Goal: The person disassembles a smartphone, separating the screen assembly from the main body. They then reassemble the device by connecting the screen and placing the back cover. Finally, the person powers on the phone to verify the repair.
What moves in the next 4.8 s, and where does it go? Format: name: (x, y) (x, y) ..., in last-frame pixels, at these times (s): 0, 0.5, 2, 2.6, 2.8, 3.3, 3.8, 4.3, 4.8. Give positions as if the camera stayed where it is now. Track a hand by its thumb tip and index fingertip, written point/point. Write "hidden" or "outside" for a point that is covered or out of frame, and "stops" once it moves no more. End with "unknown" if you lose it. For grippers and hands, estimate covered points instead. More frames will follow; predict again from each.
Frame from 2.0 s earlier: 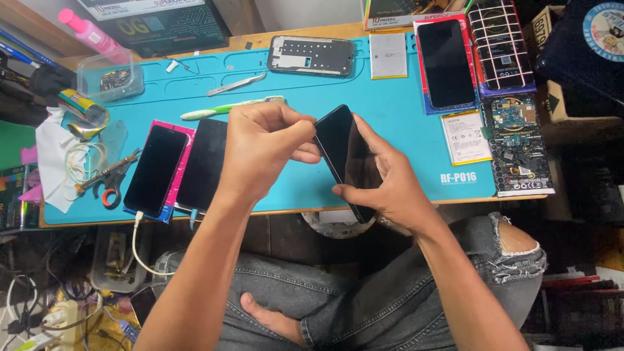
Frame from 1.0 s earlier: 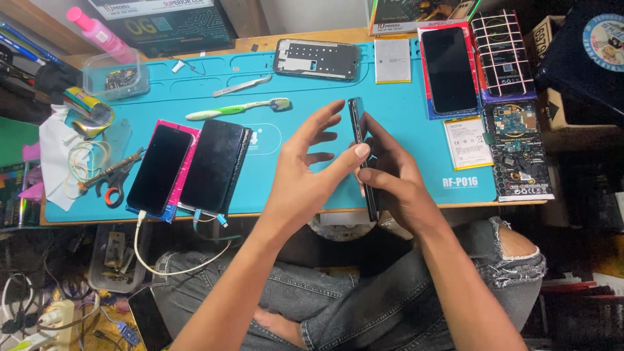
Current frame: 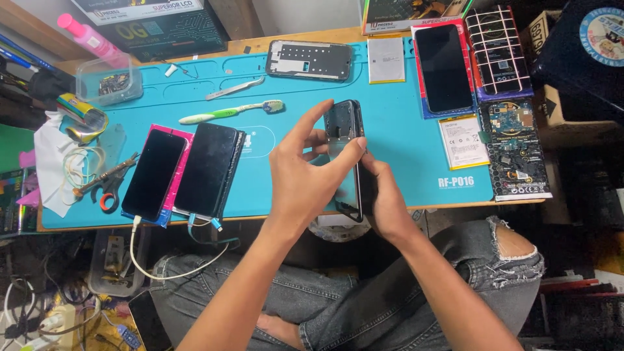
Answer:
black Samsung smartphone: (353, 160) (355, 156) (417, 136) (405, 134) (406, 136) (420, 134) stops
black phone back frame with silver plate: (346, 160) (351, 156) (420, 140) (420, 137) (421, 138) (427, 135) (424, 133) (387, 115) (323, 127)
left hand: (361, 145)/(329, 102) (349, 131)/(325, 100) (356, 164)/(370, 174) (371, 180)/(378, 184) (369, 182)/(374, 186) (396, 188)/(391, 164) (396, 181)/(392, 166) (328, 151)/(342, 146) (270, 140)/(286, 158)
right hand: (365, 160)/(349, 143) (383, 147)/(353, 143) (440, 120)/(424, 91) (399, 117)/(417, 101) (398, 118)/(419, 101) (433, 106)/(419, 98) (447, 104)/(406, 100) (461, 109)/(406, 104) (456, 114)/(415, 90)

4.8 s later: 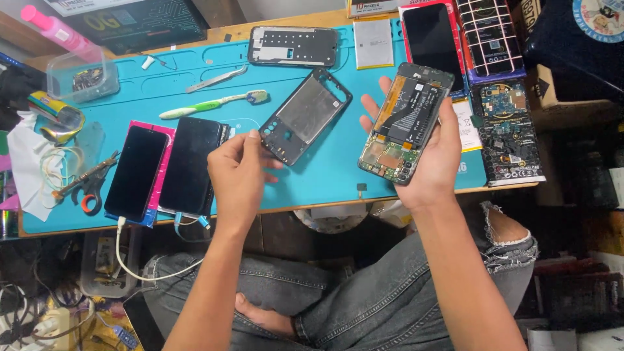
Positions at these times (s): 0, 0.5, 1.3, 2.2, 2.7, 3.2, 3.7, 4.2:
black Samsung smartphone: (407, 124) (374, 118) (323, 158) (323, 146) (324, 141) (323, 153) stops
black phone back frame with silver plate: (306, 117) (278, 97) stops
left hand: (254, 132)/(272, 151) (337, 157)/(340, 157) (295, 127)/(289, 98) (326, 180)/(310, 118) (331, 180)/(314, 116) (297, 122)/(298, 93) (301, 124)/(298, 96) (301, 124)/(300, 98)
right hand: (446, 98)/(404, 74) (434, 106)/(373, 83) (341, 150)/(303, 159) (337, 152)/(332, 115) (329, 153)/(335, 108) (333, 144)/(306, 129) (330, 149)/(307, 134) (332, 154)/(314, 130)

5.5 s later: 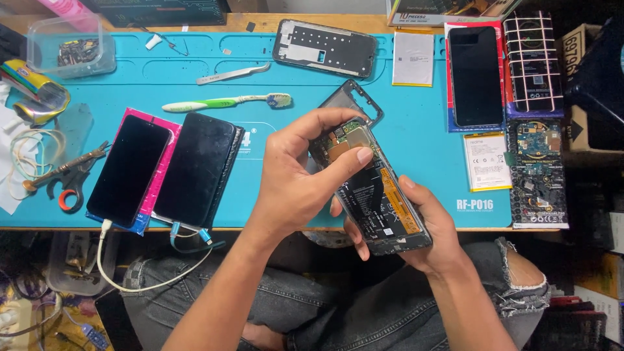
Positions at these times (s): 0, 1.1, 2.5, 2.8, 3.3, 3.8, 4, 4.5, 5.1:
black Samsung smartphone: (371, 187) (369, 187) (400, 183) (406, 187) (406, 174) stops
left hand: (368, 150)/(363, 122) (370, 149)/(368, 119) (370, 179)/(404, 161) (410, 195)/(388, 145) (440, 217)/(389, 134) (443, 222)/(394, 136) (441, 221)/(394, 137) (432, 219)/(394, 139) (435, 221)/(397, 140)
right hand: (398, 176)/(345, 182) (397, 175)/(340, 197) (433, 204)/(435, 151) (439, 202)/(429, 151) (441, 181)/(425, 147) (432, 183)/(426, 160) (434, 181)/(428, 159) (436, 181)/(435, 161) (435, 183)/(437, 162)

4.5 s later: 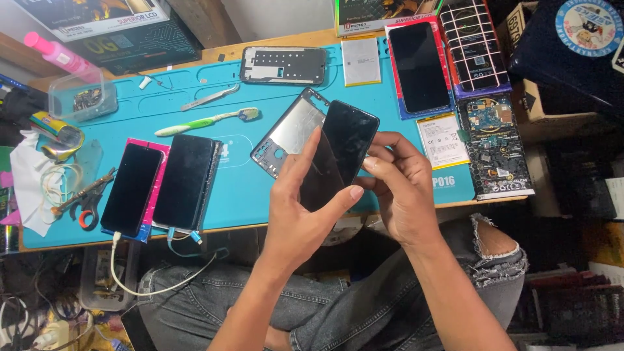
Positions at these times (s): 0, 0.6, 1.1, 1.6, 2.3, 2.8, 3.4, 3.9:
black Samsung smartphone: (339, 157) (340, 157) (340, 157) (339, 157) (347, 167) (367, 155) (369, 160) (373, 159)
left hand: (354, 187)/(319, 126) (356, 188)/(319, 126) (356, 187)/(319, 126) (359, 187)/(318, 127) (332, 178)/(329, 148) (354, 178)/(362, 149) (275, 269)/(265, 272) (232, 307)/(219, 329)
right hand: (368, 158)/(366, 142) (369, 161)/(369, 143) (369, 159)/(366, 144) (369, 157)/(366, 140) (377, 143)/(368, 135) (390, 133)/(354, 116) (409, 116)/(332, 109) (414, 118)/(338, 109)

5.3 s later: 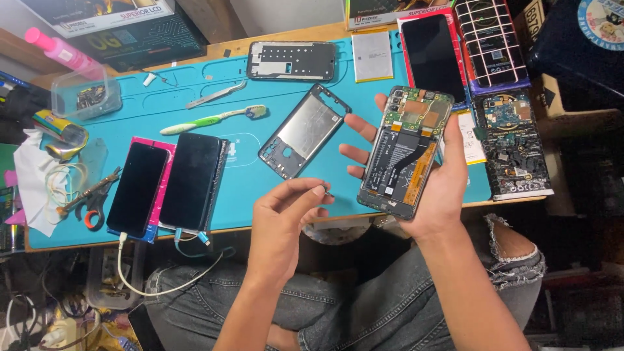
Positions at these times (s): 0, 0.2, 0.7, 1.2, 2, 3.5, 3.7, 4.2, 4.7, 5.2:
black Samsung smartphone: (406, 152) (387, 158) (378, 161) (375, 164) (380, 157) (349, 162) (347, 164) (353, 162) (361, 156) (368, 150)
small fingerprint sensor with flex cable: (326, 193) (319, 195) (312, 190) (308, 185) (301, 190) (316, 181) (329, 181) (337, 180) (324, 180) (322, 182)
left hand: (322, 189)/(324, 184) (314, 189)/(313, 183) (307, 189)/(306, 179) (303, 187)/(308, 181) (303, 198)/(300, 187) (308, 184)/(313, 187) (322, 178)/(329, 177) (334, 178)/(338, 176) (321, 180)/(325, 183) (323, 188)/(322, 179)
right hand: (452, 116)/(377, 98) (427, 118)/(357, 107) (413, 120)/(349, 118) (405, 119)/(340, 122) (373, 152)/(379, 117) (346, 168)/(335, 154) (333, 181)/(333, 170) (343, 176)/(341, 167) (349, 174)/(344, 158) (362, 157)/(359, 114)

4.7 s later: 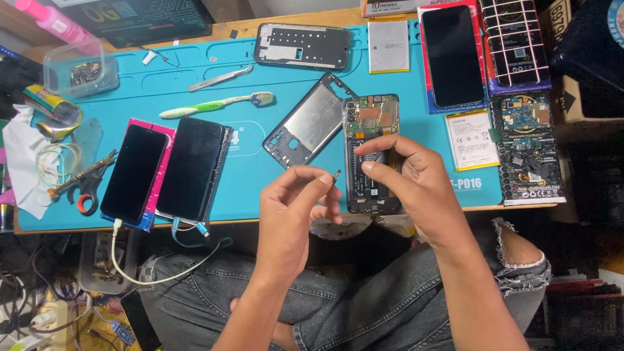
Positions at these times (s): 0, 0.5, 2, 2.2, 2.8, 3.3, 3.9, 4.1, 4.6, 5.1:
black Samsung smartphone: (374, 154) (384, 148) (343, 173) (337, 173) (336, 170) (341, 157) (350, 164) stops
left hand: (331, 177)/(335, 180) (333, 185)/(332, 175) (305, 170)/(301, 145) (304, 169)/(300, 145) (336, 182)/(303, 138) (360, 201)/(309, 138) (356, 212)/(321, 141) (353, 212)/(319, 139) (348, 214)/(316, 135) (340, 215)/(317, 135)
right hand: (361, 172)/(356, 154) (378, 155)/(376, 109) (346, 174)/(356, 133) (349, 169)/(349, 134) (350, 166)/(350, 129) (353, 165)/(361, 117) (354, 177)/(370, 101) (355, 178)/(370, 101) (355, 181)/(377, 105) (353, 184)/(383, 110)

